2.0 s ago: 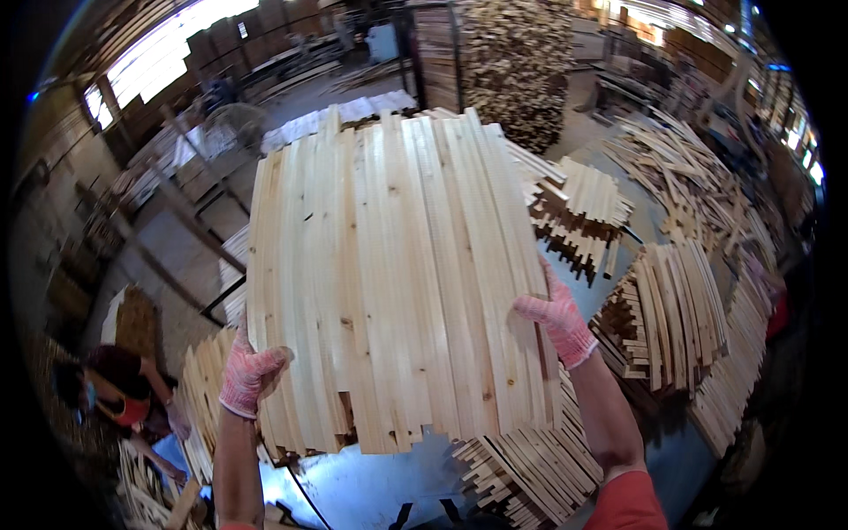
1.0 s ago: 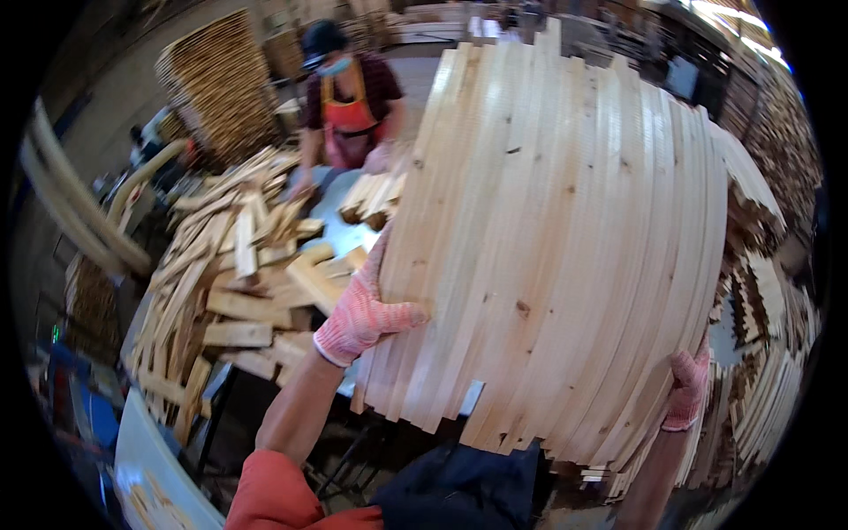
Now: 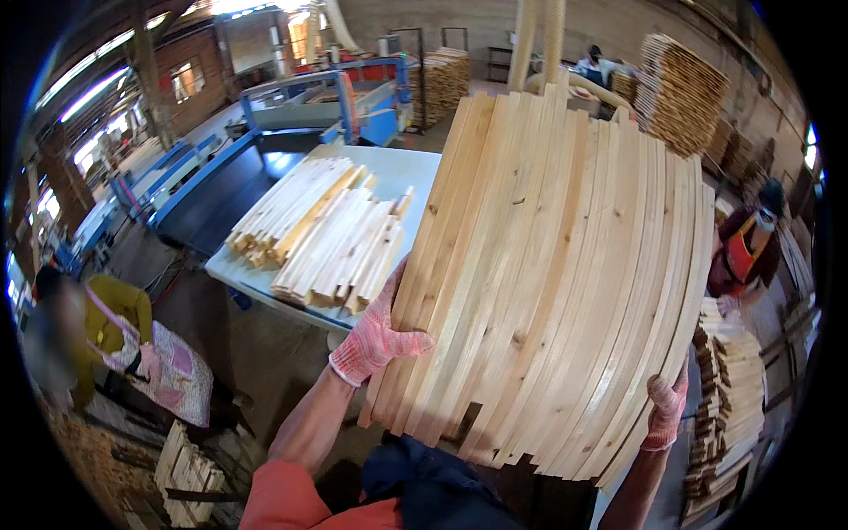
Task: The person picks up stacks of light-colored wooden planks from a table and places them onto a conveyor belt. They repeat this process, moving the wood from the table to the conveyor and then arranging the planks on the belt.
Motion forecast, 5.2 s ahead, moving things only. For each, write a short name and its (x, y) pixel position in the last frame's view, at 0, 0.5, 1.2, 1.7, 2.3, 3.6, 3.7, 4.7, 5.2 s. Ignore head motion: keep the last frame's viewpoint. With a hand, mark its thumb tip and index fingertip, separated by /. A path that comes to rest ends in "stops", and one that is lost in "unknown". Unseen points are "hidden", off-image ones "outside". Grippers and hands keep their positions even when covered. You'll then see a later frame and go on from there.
large bundle of pale wooden planks: (556, 285) (342, 227) (242, 159) (233, 167) (231, 210) (231, 201) (228, 197) (217, 194) (215, 195)
left hand: (436, 344)/(414, 257) (226, 302)/(223, 242) (171, 197)/(171, 174) (182, 187)/(185, 174) (197, 210)/(204, 201) (216, 194)/(216, 187) (217, 192)/(216, 187) (214, 212)/(219, 202) (216, 211)/(221, 202)
right hand: (657, 384)/(676, 339) (469, 297)/(509, 244) (275, 161)/(305, 139) (243, 158)/(269, 144) (237, 209)/(258, 204) (221, 199)/(240, 200) (222, 198)/(239, 201) (222, 200)/(243, 190) (228, 198)/(247, 187)

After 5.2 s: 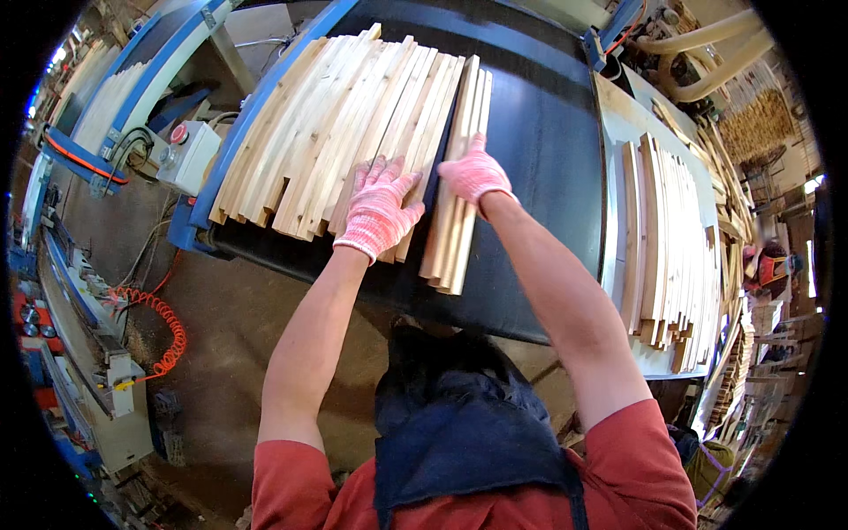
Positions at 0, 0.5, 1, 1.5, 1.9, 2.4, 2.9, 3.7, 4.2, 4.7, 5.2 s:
small bunch of pale wooden planks: (458, 172) (521, 178) (528, 188) (523, 198) (519, 196) (444, 161) (453, 157) (453, 157) (453, 157) (453, 157) hidden
medium bundle of pale wooden planks: (666, 238) (666, 238) (666, 238) (666, 238) (666, 238) (666, 238) (666, 238) (653, 238) (658, 239) (556, 198) (512, 191)
left hand: (419, 207)/(414, 174) (451, 205)/(460, 173) (521, 201)/(515, 179) (522, 208)/(509, 199) (512, 202)/(507, 202) (312, 381)/(305, 381) (453, 316)/(449, 296) (653, 257)/(631, 220) (655, 263)/(637, 219) (547, 233)/(521, 184) (494, 194)/(462, 184)
right hand: (451, 169)/(488, 139) (531, 172)/(533, 153) (548, 183)/(524, 163) (534, 197)/(518, 195) (526, 196)/(512, 192) (424, 186)/(456, 153) (517, 187)/(535, 151) (688, 250)/(683, 265) (690, 250)/(689, 267) (605, 225)/(617, 231) (562, 222)/(570, 231)

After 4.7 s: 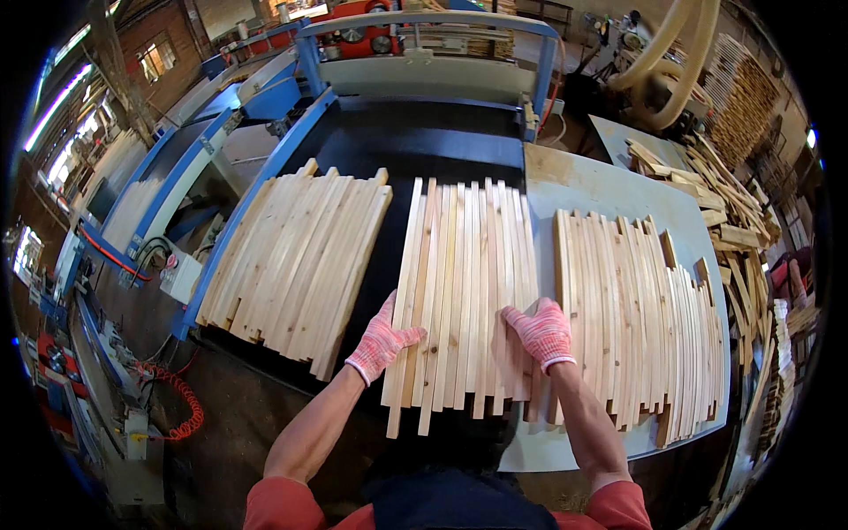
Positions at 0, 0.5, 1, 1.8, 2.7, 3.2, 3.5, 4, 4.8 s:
medium bundle of pale wooden planks: (464, 294) (421, 294) (412, 290) (415, 293) (408, 283) stops
few narrow wooden planks: (564, 311) (564, 311) (564, 311) (547, 305) (485, 295) stops
narrow wooden plank: hidden hidden hidden (578, 317) (579, 302) (577, 294) (513, 300) (495, 294) (495, 294)
left hand: (428, 333)/(409, 290) (380, 303)/(361, 297) (357, 302)/(350, 270) (366, 308)/(354, 277) (366, 306)/(354, 276) (369, 308)/(355, 277) (369, 307)/(356, 276) (254, 294)/(224, 272) (185, 309)/(167, 296)
right hand: (511, 312)/(540, 313) (460, 318)/(483, 324) (523, 392)/(565, 369) (510, 395)/(545, 371) (564, 350)/(571, 323) (563, 333)/(572, 304) (503, 325)/(517, 302) (543, 305)/(561, 284) (519, 308)/(546, 291)

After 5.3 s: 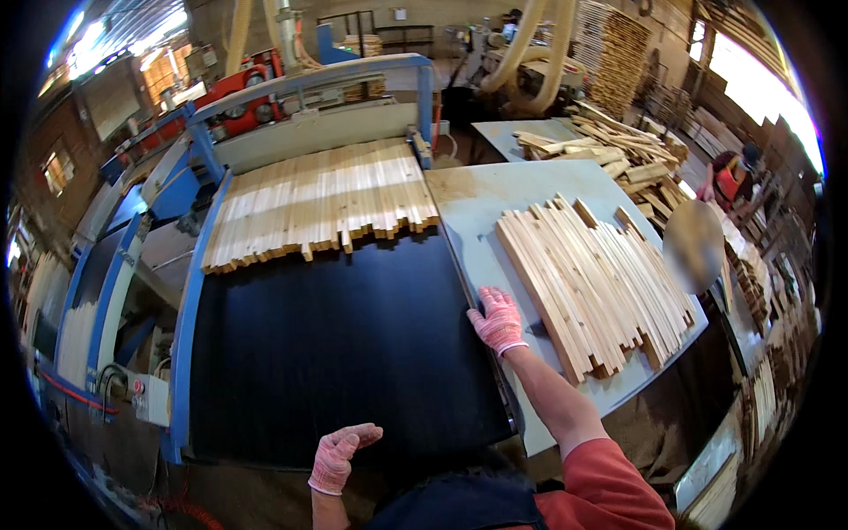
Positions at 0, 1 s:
left hand: (348, 431)/(367, 426) (437, 461)/(449, 454)
right hand: (471, 313)/(484, 289) (510, 480)/(513, 476)

